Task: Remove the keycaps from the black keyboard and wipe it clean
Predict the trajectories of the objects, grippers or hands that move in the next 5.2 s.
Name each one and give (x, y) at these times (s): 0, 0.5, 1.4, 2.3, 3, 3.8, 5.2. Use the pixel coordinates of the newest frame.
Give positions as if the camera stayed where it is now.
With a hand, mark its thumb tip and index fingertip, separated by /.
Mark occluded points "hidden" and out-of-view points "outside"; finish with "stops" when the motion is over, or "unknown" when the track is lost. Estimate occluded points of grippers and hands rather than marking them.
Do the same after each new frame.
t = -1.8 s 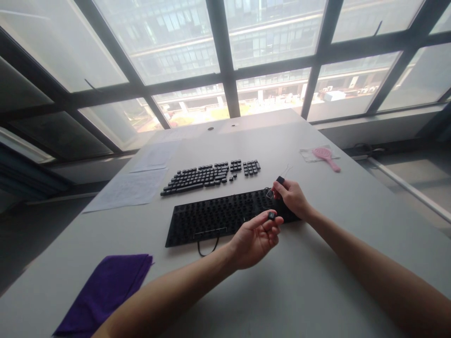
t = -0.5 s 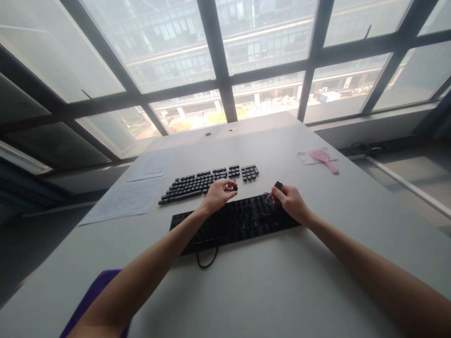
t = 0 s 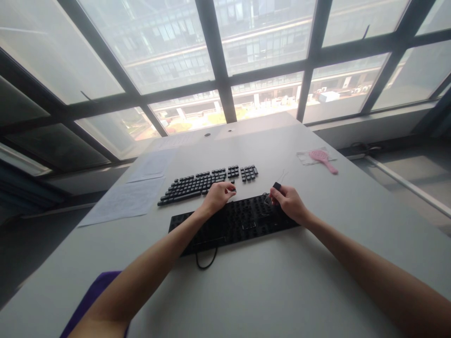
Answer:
wire keycap puller: (277, 187) (277, 187) (277, 186) (278, 186) (277, 186) (278, 187) (286, 182)
small black keycap: hidden hidden hidden hidden hidden (263, 202) (248, 184)
left hand: (236, 193)/(237, 191) (235, 196)/(231, 191) (234, 187)/(234, 185) (280, 230)/(277, 225) (282, 229)/(277, 223) (261, 205)/(260, 199) (249, 187)/(249, 184)
right hand: (270, 188)/(271, 199) (270, 189)/(271, 199) (270, 189)/(271, 199) (271, 187)/(272, 198) (271, 188)/(271, 198) (271, 188)/(271, 198) (279, 181)/(279, 190)

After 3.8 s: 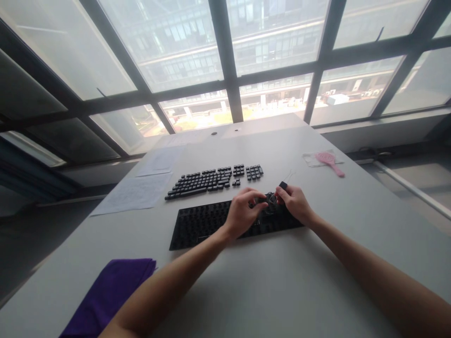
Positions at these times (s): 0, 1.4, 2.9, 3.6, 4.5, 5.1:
wire keycap puller: (283, 186) (292, 181) (302, 191) (302, 191) (308, 190) (317, 189)
small black keycap: (268, 200) (254, 182) (255, 181) (251, 180) (243, 182) (243, 182)
left hand: (266, 203)/(265, 197) (254, 185)/(255, 182) (255, 183)/(255, 180) (252, 180)/(252, 179) (305, 227)/(302, 223) (300, 211)/(298, 217)
right hand: (276, 187)/(276, 197) (285, 180)/(284, 189) (294, 189)/(291, 199) (295, 189)/(291, 199) (302, 187)/(298, 197) (307, 190)/(305, 199)

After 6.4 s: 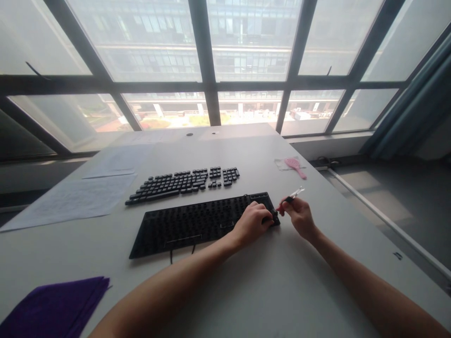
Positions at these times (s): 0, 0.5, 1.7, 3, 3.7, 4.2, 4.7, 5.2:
wire keycap puller: (289, 200) (284, 206) (282, 201) (271, 214) (276, 215) (278, 216) (281, 202) (246, 178)
small black keycap: hidden (273, 213) (236, 182) stops
left hand: (273, 222)/(274, 222) (273, 218)/(274, 213) (237, 183)/(238, 183) (229, 212)/(235, 206) (224, 205)/(228, 199) stops
right hand: (281, 204)/(279, 209) (277, 209)/(274, 212) (276, 202)/(274, 210) (267, 213)/(275, 220) (273, 216)/(278, 222) (274, 215)/(279, 223) (274, 202)/(279, 210) (241, 180)/(249, 184)

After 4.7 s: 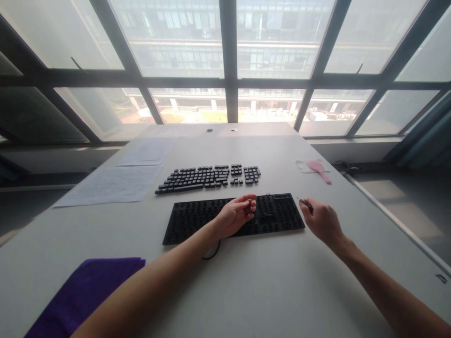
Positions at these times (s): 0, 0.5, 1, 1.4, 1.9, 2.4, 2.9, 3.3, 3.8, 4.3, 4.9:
wire keycap puller: (307, 204) (266, 175) (269, 172) (266, 171) (264, 171) (265, 172) (265, 172) (265, 172) (265, 173) (280, 161) (225, 243)
left hand: (252, 203)/(255, 196) (251, 203)/(256, 197) (251, 202)/(255, 198) (251, 201)/(255, 198) (251, 201)/(256, 198) (251, 200)/(255, 198) (251, 201)/(256, 199) (251, 201)/(255, 198) (251, 201)/(255, 199) (243, 197)/(251, 198) (203, 245)/(201, 261)
right hand: (300, 203)/(304, 211) (263, 178)/(270, 183) (266, 179)/(272, 183) (263, 183)/(267, 182) (260, 181)/(265, 179) (264, 181)/(261, 178) (265, 181)/(263, 181) (263, 182)/(262, 180) (262, 181)/(261, 179) (271, 171)/(272, 173) (223, 249)/(222, 252)

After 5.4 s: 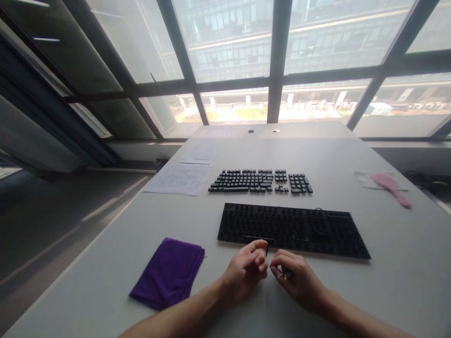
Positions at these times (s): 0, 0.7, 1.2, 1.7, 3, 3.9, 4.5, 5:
purple cloth: (169, 272) (169, 272) (169, 272) (169, 272) (175, 284) (219, 252) (239, 221) (239, 220)
wire keycap puller: (285, 273) (325, 221) (396, 186) (370, 187) stops
left hand: (262, 253)/(264, 248) (257, 252)/(259, 259) (262, 255)/(263, 258) (263, 256)/(264, 260) (179, 286)/(176, 254) (205, 231)/(214, 226) (241, 241)/(242, 210) (242, 241)/(242, 215)
right hand: (274, 270)/(274, 276) (314, 222)/(311, 217) (386, 189)/(385, 184) unknown

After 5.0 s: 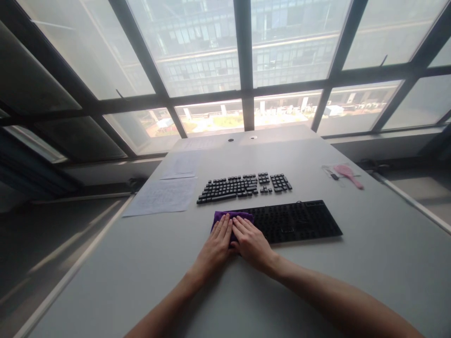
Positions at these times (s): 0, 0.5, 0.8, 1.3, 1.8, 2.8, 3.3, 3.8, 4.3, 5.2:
purple cloth: (233, 226) (231, 230) (230, 231) (230, 231) (230, 231) (227, 237) (225, 240) (228, 237) (232, 230) (231, 231)
left hand: (238, 246)/(234, 221) (229, 237)/(232, 219) (230, 246)/(232, 219) (228, 246)/(233, 227) (227, 249)/(230, 222) (229, 246)/(227, 218) (218, 232)/(225, 224) (214, 230)/(219, 227) (235, 249)/(234, 220) (234, 252)/(236, 227)
right hand: (233, 242)/(229, 224) (232, 239)/(231, 221) (232, 246)/(231, 221) (233, 247)/(230, 230) (232, 250)/(228, 228) (231, 248)/(229, 228) (232, 242)/(229, 235) (239, 224)/(236, 220) (236, 242)/(233, 221) (233, 245)/(230, 229)

